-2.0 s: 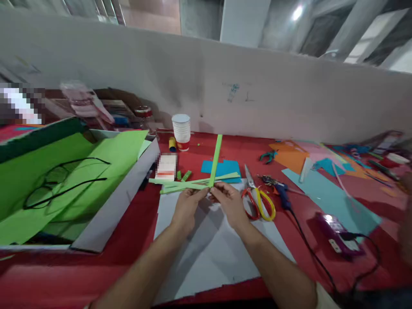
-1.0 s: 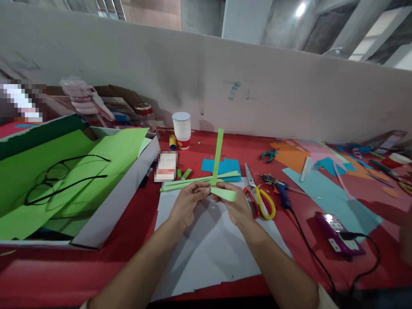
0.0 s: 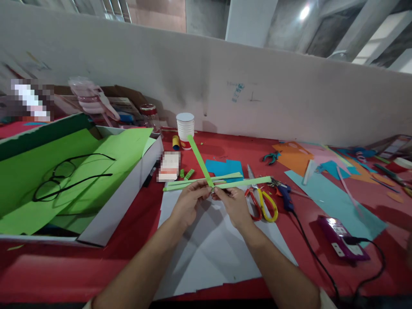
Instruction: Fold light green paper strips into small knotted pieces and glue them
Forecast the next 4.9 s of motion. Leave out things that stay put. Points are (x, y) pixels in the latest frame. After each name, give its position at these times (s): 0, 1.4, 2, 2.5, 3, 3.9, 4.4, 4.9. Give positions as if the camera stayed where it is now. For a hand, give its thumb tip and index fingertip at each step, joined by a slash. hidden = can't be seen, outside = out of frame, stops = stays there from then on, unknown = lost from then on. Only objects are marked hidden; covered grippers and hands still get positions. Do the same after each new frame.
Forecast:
right hand: (215, 188)/(212, 188) (211, 194)/(213, 196) (210, 194)/(213, 197) (216, 188)/(210, 187) (218, 185)/(218, 194) (218, 187)/(214, 190) (211, 191)/(212, 185) (216, 189)/(215, 189)

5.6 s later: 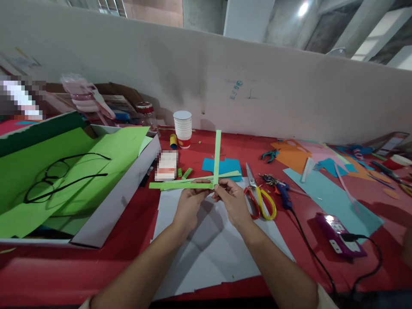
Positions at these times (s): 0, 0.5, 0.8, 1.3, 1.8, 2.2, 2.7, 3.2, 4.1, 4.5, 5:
right hand: (215, 186)/(215, 185) (212, 187)/(214, 188) (211, 190)/(211, 187) (212, 188)/(208, 191) (213, 188)/(210, 191) (216, 185)/(215, 192) (211, 189)/(208, 186) (213, 187)/(209, 186) (213, 186)/(211, 187) (214, 186)/(213, 186) (211, 190)/(209, 188)

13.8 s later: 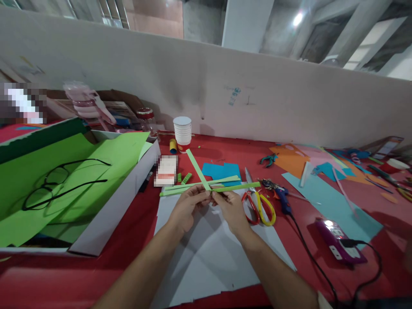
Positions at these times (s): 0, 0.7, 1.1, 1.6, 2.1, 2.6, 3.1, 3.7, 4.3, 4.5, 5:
left hand: (212, 192)/(212, 188) (209, 196)/(205, 196) (211, 197)/(206, 193) (210, 197)/(206, 194) (210, 192)/(204, 190) (209, 191)/(204, 189) (207, 189)/(199, 184) (209, 190)/(207, 189) (208, 190)/(205, 187) stops
right hand: (213, 192)/(209, 192) (207, 201)/(208, 197) (208, 200)/(207, 197) (207, 200)/(204, 196) (211, 195)/(209, 192) (218, 190)/(216, 187) (214, 192)/(214, 195) (211, 193)/(211, 189) stops

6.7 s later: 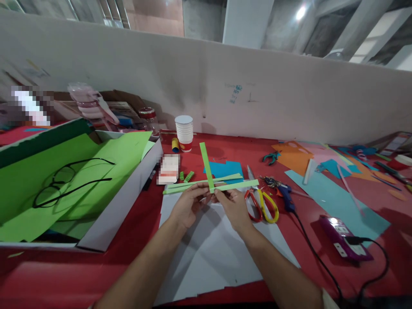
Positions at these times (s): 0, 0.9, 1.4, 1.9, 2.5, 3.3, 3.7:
right hand: (214, 189)/(211, 189) (210, 196)/(212, 195) (211, 197)/(212, 200) (217, 187)/(216, 195) (209, 198)/(210, 190) (212, 193)/(210, 190) (217, 188)/(214, 188)

